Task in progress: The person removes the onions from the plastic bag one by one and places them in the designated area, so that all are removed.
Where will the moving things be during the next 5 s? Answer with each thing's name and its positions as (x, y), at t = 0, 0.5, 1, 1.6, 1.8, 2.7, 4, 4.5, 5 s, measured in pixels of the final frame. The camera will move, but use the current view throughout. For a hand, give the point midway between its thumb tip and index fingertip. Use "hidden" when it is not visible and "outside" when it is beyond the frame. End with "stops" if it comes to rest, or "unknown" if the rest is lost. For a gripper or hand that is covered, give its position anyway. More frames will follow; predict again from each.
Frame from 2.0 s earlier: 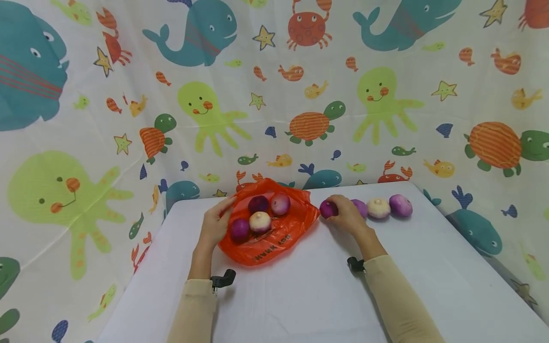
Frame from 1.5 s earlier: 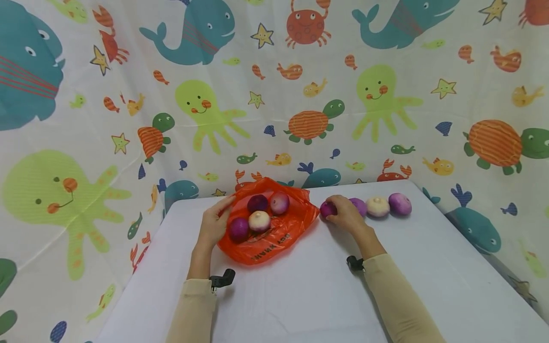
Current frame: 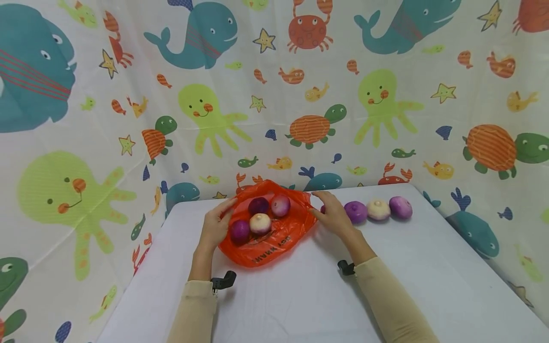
white onion with purple base: (260, 223) (260, 223) (260, 223) (260, 223) (260, 223) (259, 224) (282, 213) (292, 208) (308, 205)
right hand: (305, 202) (281, 207) (267, 212) (258, 214) (255, 215) (252, 227) (274, 215) (285, 211) (302, 207)

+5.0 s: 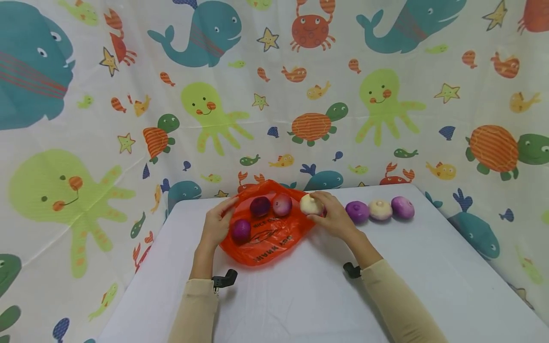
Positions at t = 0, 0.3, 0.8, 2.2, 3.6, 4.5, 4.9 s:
white onion with purple base: (311, 205) (320, 202) (332, 201) (374, 199) (408, 209) (411, 219) (413, 223)
right hand: (304, 207) (314, 204) (325, 202) (369, 200) (403, 209) (406, 219) (407, 223)

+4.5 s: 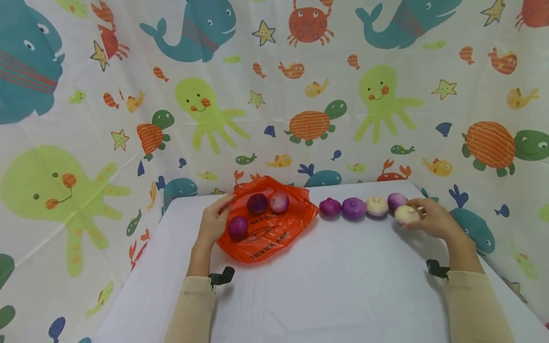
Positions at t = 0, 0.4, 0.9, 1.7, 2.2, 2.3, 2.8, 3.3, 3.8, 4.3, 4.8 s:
right hand: (402, 215) (403, 219) (405, 222) (406, 221) (406, 212) (403, 207) (366, 190) (332, 193) (309, 196) (284, 202) (270, 205)

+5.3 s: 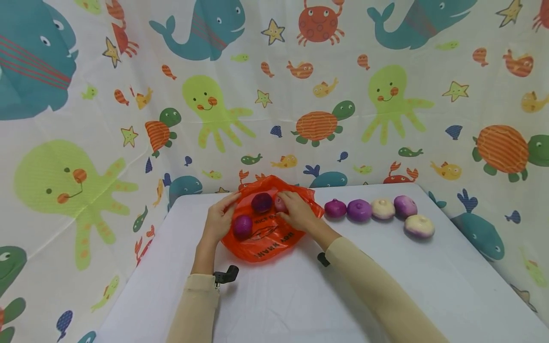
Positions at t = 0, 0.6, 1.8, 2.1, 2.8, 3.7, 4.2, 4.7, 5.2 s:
purple onion with pale patch: (282, 203) (282, 203) (278, 210) (280, 211) (283, 205) (306, 203) (318, 198) (330, 200) (340, 202)
right hand: (271, 204) (272, 203) (270, 213) (269, 212) (273, 204) (298, 204) (311, 199) (322, 201) (331, 202)

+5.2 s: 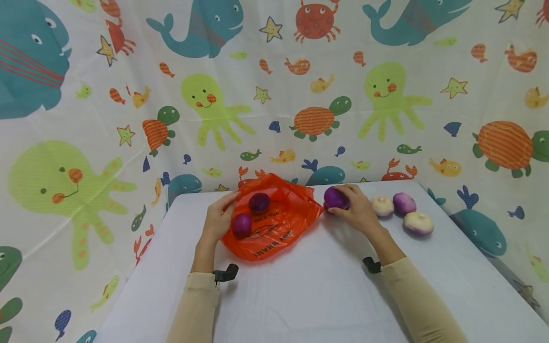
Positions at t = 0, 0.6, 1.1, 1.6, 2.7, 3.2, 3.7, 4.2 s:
purple onion with pale patch: (336, 198) (350, 201) (362, 202) (372, 204) (384, 214) (387, 219) stops
right hand: (328, 199) (342, 202) (355, 202) (363, 204) (377, 215) (380, 221) (381, 225) (382, 225)

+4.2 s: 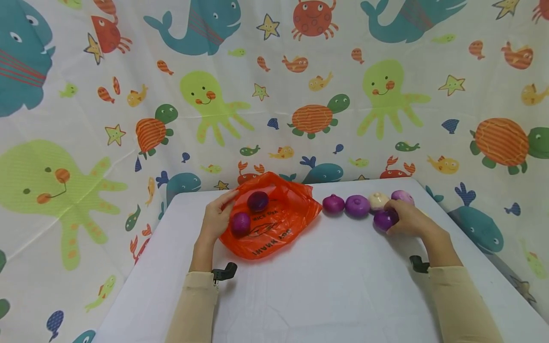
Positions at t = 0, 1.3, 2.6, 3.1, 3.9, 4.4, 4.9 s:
right hand: (380, 222) (361, 199) (284, 207) (264, 212) (242, 215) (234, 219) (230, 227)

